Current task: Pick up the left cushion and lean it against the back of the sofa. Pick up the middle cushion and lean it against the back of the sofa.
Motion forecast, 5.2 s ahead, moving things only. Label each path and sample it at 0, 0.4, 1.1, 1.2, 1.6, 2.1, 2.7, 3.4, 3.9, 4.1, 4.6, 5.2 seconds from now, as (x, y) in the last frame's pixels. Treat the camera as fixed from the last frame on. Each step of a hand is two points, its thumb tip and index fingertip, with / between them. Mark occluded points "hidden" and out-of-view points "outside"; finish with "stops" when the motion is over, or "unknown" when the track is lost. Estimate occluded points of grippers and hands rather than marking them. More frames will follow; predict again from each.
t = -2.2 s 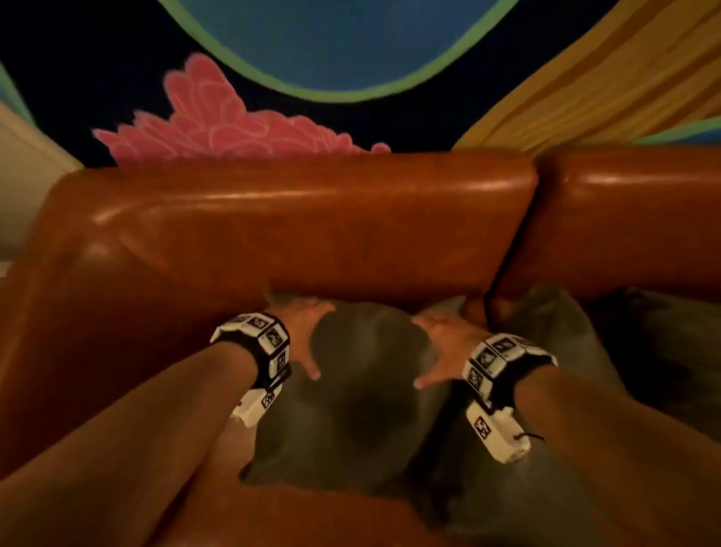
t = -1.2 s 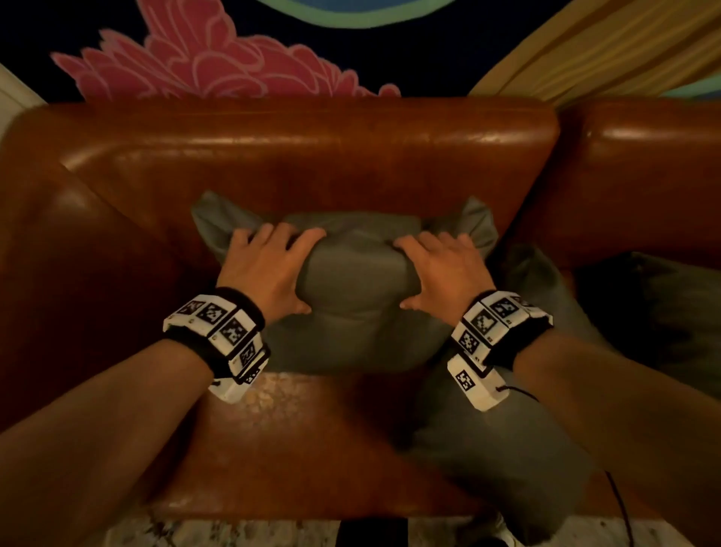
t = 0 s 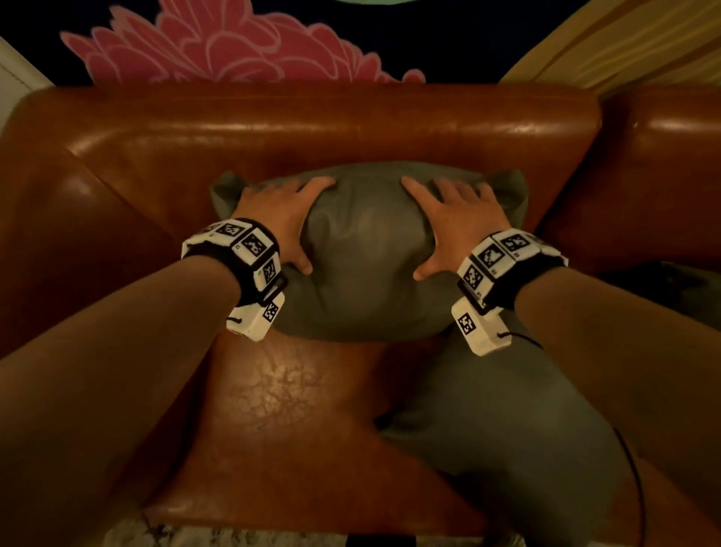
gray-green cushion: (366, 248) (364, 255) (366, 246) (365, 247) (365, 247) (367, 243) (361, 258) (387, 268) stops
gray-green cushion: (513, 420) (513, 420) (513, 420) (513, 420) (513, 420) (513, 420) (513, 420) (513, 420) (563, 414) (567, 412) (619, 428) (687, 339)
left hand: (311, 278)/(329, 185) (311, 275)/(292, 179) (337, 290)/(263, 243) (330, 296)/(258, 243) (327, 294)/(258, 247) (334, 290)/(285, 252) (331, 308)/(271, 278) (505, 464)/(489, 449) (496, 430)/(446, 359) (510, 432)/(460, 370) (575, 461)/(510, 390) (606, 345)/(612, 283)
right hand: (412, 278)/(409, 178) (416, 270)/(429, 183) (410, 315)/(473, 264) (388, 293)/(434, 252) (404, 291)/(476, 236) (412, 290)/(468, 236) (508, 322)/(511, 297) (695, 403)/(682, 380) (558, 364)/(516, 309) (569, 377)/(508, 314) (649, 405)/(570, 330) outside/(715, 284)

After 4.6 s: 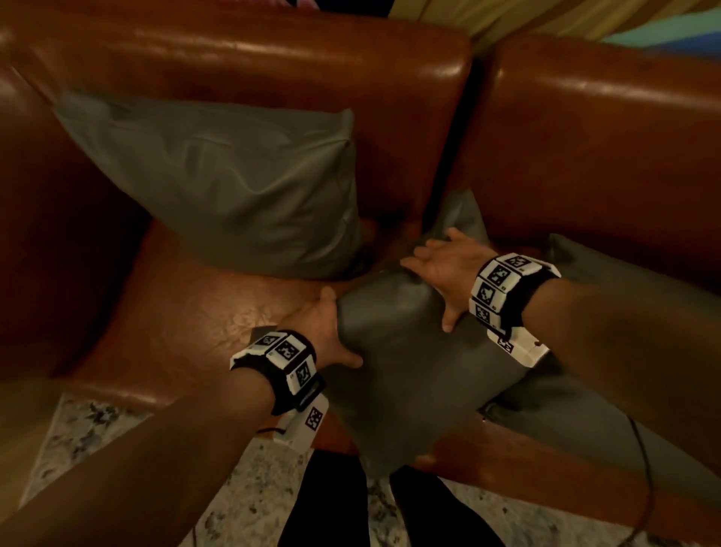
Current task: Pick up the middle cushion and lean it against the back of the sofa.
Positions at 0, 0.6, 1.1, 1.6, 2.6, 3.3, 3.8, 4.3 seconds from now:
gray-green cushion: (408, 344) (468, 271) (475, 254) (473, 244) (494, 220) (468, 218) (489, 213) (476, 209)
left hand: (364, 365)/(339, 306) (419, 274)/(433, 217) (424, 243)/(453, 171) (422, 249)/(449, 166) (454, 261)/(411, 226) (434, 256)/(377, 225) (459, 248)/(442, 205) (436, 253)/(480, 159)
right hand: (444, 331)/(405, 263) (530, 302)/(531, 232) (533, 265)/(543, 180) (523, 263)/(543, 177) (539, 258)/(576, 240) (508, 251)/(551, 224) (521, 238)/(611, 148) (497, 266)/(507, 163)

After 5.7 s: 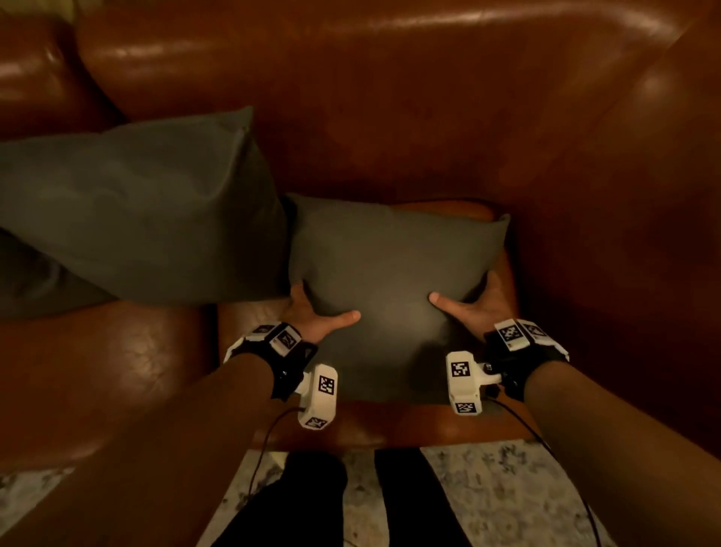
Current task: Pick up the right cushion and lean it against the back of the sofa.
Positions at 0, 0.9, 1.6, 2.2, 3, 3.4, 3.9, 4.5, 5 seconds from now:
gray-green cushion: (394, 295) (427, 186) (427, 196) (432, 195) (422, 168) (424, 191) (422, 185) (459, 180) (461, 161)
left hand: (364, 314)/(302, 277) (372, 262)/(308, 208) (395, 249)/(333, 215) (391, 253)/(360, 217) (405, 211)/(320, 148) (384, 256)/(303, 214) (379, 242)/(309, 198) (412, 248)/(384, 217) (415, 198)/(370, 167)
right hand: (426, 295)/(479, 265) (486, 230)/(548, 179) (472, 243)/(522, 199) (475, 243)/(523, 201) (428, 220)/(498, 134) (458, 245)/(529, 210) (462, 219)/(536, 181) (488, 245)/(549, 196) (485, 206)/(565, 177)

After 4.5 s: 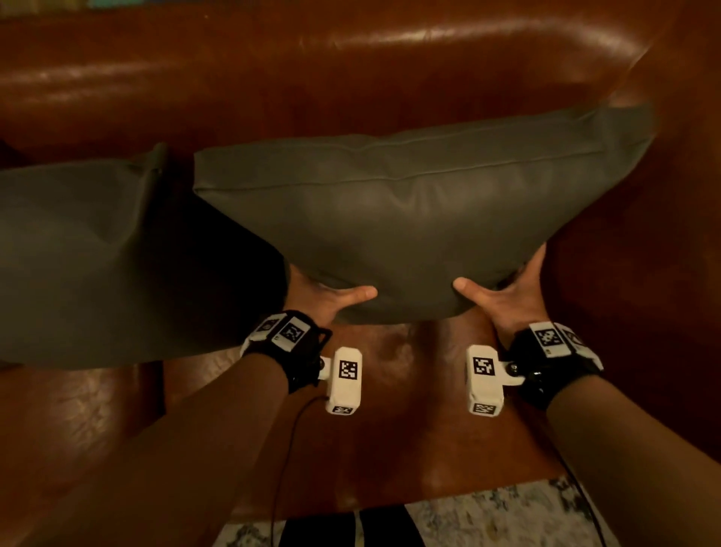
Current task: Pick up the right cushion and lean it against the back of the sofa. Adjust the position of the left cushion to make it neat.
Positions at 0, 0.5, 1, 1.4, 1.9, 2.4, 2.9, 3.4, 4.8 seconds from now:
gray-green cushion: (417, 214) (416, 197) (413, 224) (419, 228) (417, 232) (415, 228) (410, 221) (405, 230) (405, 230)
left hand: (370, 292)/(339, 257) (368, 239)/(317, 202) (350, 302)/(299, 252) (383, 256)/(384, 100) (363, 223)/(363, 147) (362, 245)/(360, 148) (378, 270)/(398, 143) (342, 305)/(343, 192) outside
right hand: (455, 285)/(518, 227) (448, 244)/(534, 207) (470, 245)/(565, 161) (466, 268)/(451, 115) (468, 240)/(463, 150) (487, 277)/(474, 134) (481, 252)/(482, 121) (424, 315)/(430, 200) (80, 305)/(35, 180)

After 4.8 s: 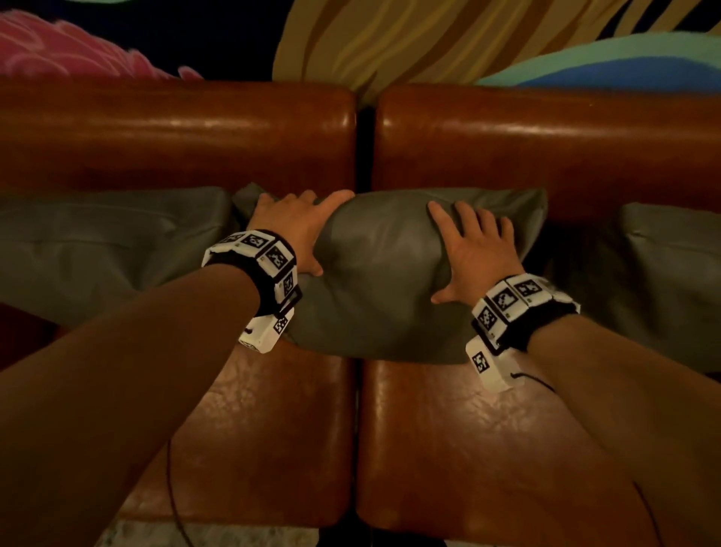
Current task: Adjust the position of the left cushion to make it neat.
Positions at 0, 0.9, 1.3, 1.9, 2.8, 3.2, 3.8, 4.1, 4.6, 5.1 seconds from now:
gray-green cushion: (107, 250) (107, 250) (91, 270) (61, 263) outside outside outside outside outside outside
left hand: (321, 278)/(348, 194) (248, 359)/(262, 296) (24, 318)/(48, 195) outside/(9, 194) (6, 292)/outside (18, 322)/outside outside (14, 284)/outside outside/(5, 285) outside
right hand: (429, 303)/(437, 202) (321, 354)/(333, 294) (98, 321)/(88, 203) (85, 284)/(88, 202) (5, 310)/outside (78, 307)/(13, 220) (44, 321)/(147, 269) (62, 289)/(126, 249) (70, 282)/(150, 263) (67, 276)/(136, 244)

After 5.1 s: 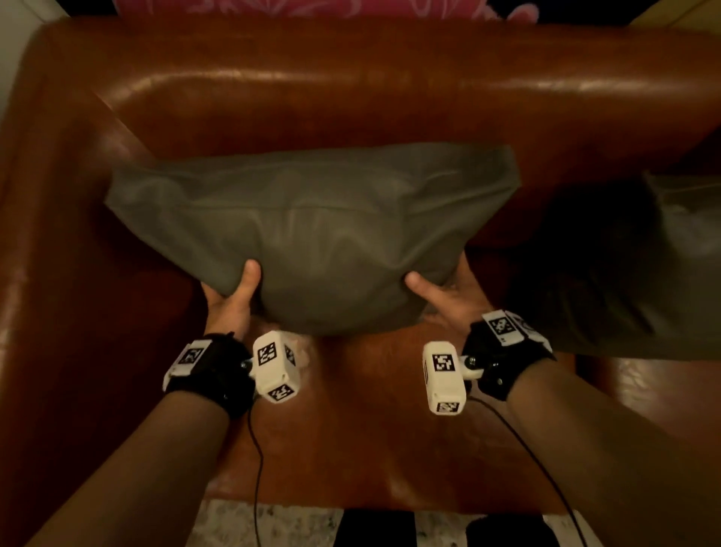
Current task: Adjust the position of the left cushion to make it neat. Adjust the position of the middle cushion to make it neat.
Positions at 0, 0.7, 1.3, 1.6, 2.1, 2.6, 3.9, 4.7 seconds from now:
gray-green cushion: (321, 231) outside stops
gray-green cushion: (636, 268) (636, 268) (623, 248) (627, 265) (606, 256) (608, 245) (612, 233) (597, 237)
left hand: (257, 256)/(223, 249) outside (717, 286)/outside outside (688, 297)/(717, 195) (675, 262)/outside (657, 332)/(718, 263) (655, 285)/(605, 315)
right hand: (400, 277)/(433, 234) outside outside outside outside outside outside outside

